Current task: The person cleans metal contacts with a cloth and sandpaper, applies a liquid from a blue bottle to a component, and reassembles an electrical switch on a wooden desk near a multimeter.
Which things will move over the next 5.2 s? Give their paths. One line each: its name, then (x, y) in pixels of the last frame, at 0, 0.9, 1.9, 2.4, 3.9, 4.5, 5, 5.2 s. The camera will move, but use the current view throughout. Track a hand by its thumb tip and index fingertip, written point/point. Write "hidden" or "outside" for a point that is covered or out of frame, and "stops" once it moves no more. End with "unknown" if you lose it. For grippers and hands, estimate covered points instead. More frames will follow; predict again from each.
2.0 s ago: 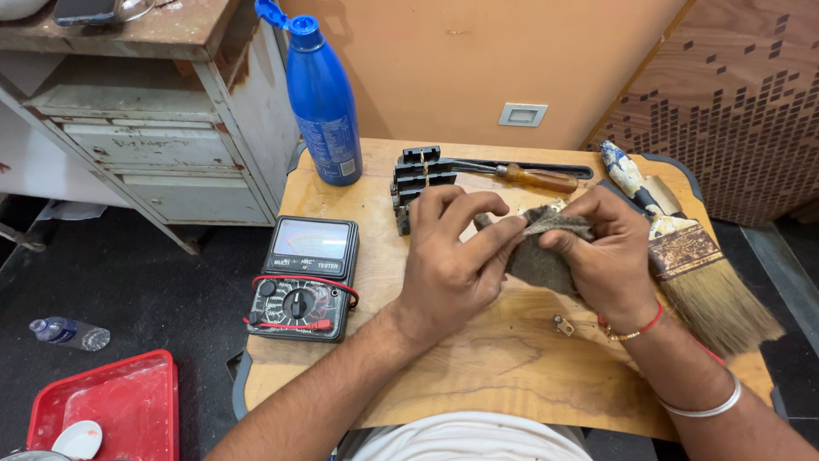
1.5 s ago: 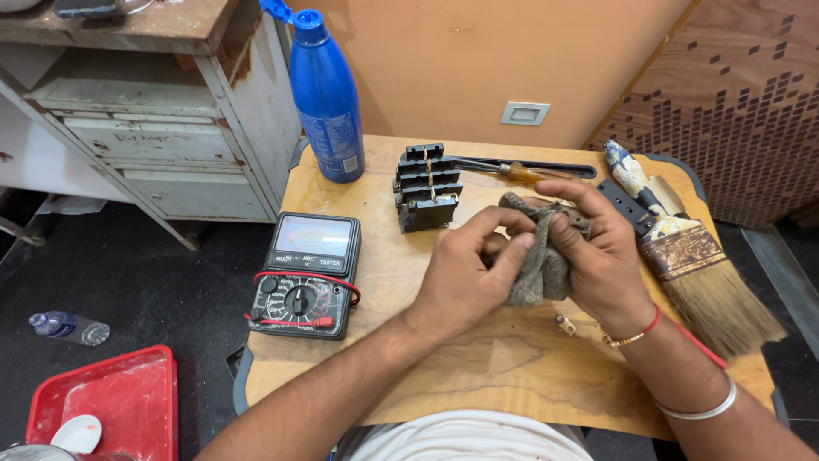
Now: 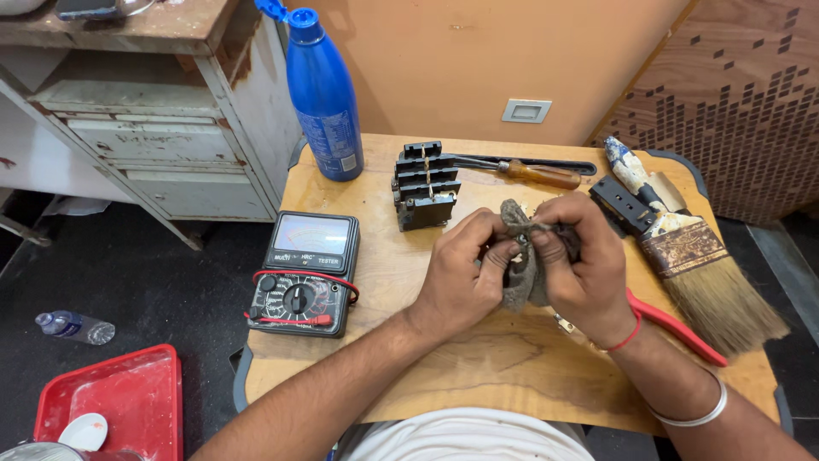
grey-brown cleaning cloth: (522, 266) (571, 225) (543, 267) (548, 276) (543, 293) (564, 271) (547, 296) (547, 297)
small metal contact with screw: (518, 256) (527, 251) (523, 231) (525, 231) (535, 250) (531, 251) (526, 233) (525, 235)
left hand: (516, 241)/(507, 235) (512, 251)/(527, 248) (514, 237)/(510, 231) (515, 236)/(512, 233) (506, 258)/(522, 244) (505, 263)/(523, 253) (520, 243)/(515, 234) (514, 241)/(510, 236)
right hand: (536, 231)/(545, 223) (600, 167)/(600, 171) (564, 227)/(551, 219) (554, 239)/(551, 235) (553, 259)/(568, 249) (582, 231)/(613, 205) (537, 258)/(536, 244) (540, 258)/(537, 234)

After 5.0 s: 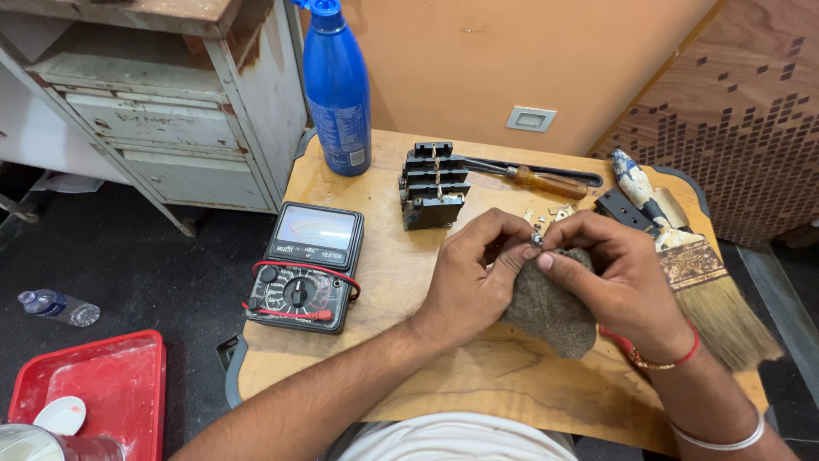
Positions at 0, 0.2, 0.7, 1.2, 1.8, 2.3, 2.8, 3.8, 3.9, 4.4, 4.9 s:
grey-brown cleaning cloth: (553, 303) (553, 305) (551, 289) (541, 289) (544, 301) (542, 302) (537, 288) (534, 287) (534, 287) (574, 275) (541, 294)
small metal contact with screw: (537, 239) (536, 242) (529, 240) (530, 239) (524, 231) (540, 252) (540, 251) (541, 254) (542, 253) (547, 262) (552, 273)
left hand: (531, 249)/(526, 240) (525, 247)/(522, 241) (519, 244)/(511, 242) (522, 243)/(513, 242) (518, 237)/(511, 234) (524, 261)/(529, 252) (516, 264)/(530, 251) (516, 266)/(530, 253) (516, 264)/(531, 250) (538, 265)/(539, 261) (530, 277)/(537, 273)
right hand: (545, 265)/(545, 251) (548, 265)/(546, 241) (560, 245)/(556, 242) (552, 239)/(544, 238) (567, 234)/(558, 234) (562, 244)/(563, 239) (557, 244)/(568, 238) (553, 244)/(565, 237) (554, 246)/(564, 238) (618, 210)/(613, 214) (559, 247)/(563, 245)

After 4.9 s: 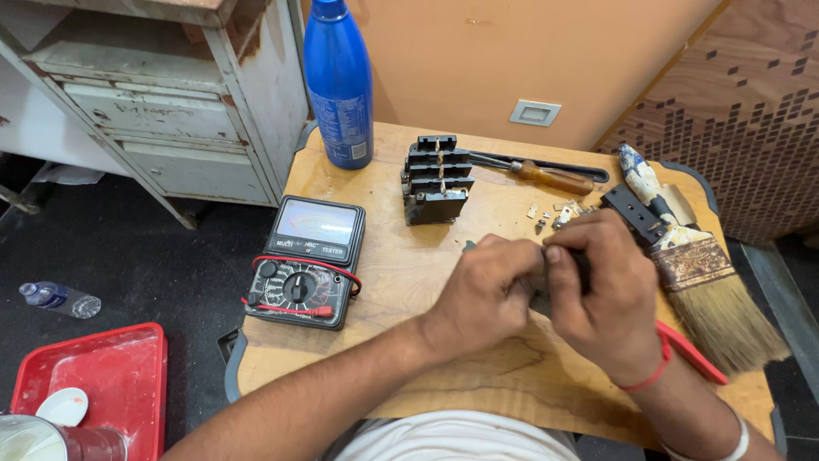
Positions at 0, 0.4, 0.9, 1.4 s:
grey-brown cleaning cloth: (543, 295) (577, 266) (593, 266) (675, 292)
small metal contact with screw: (554, 273) (558, 283) (599, 342) (527, 221)
left hand: (531, 277)/(538, 273) (521, 282)/(539, 279) (562, 336)/(585, 336) (519, 228)/(523, 223)
right hand: (561, 247)/(565, 245) (585, 194)/(577, 200) (592, 177)/(583, 178) (649, 199)/(660, 181)

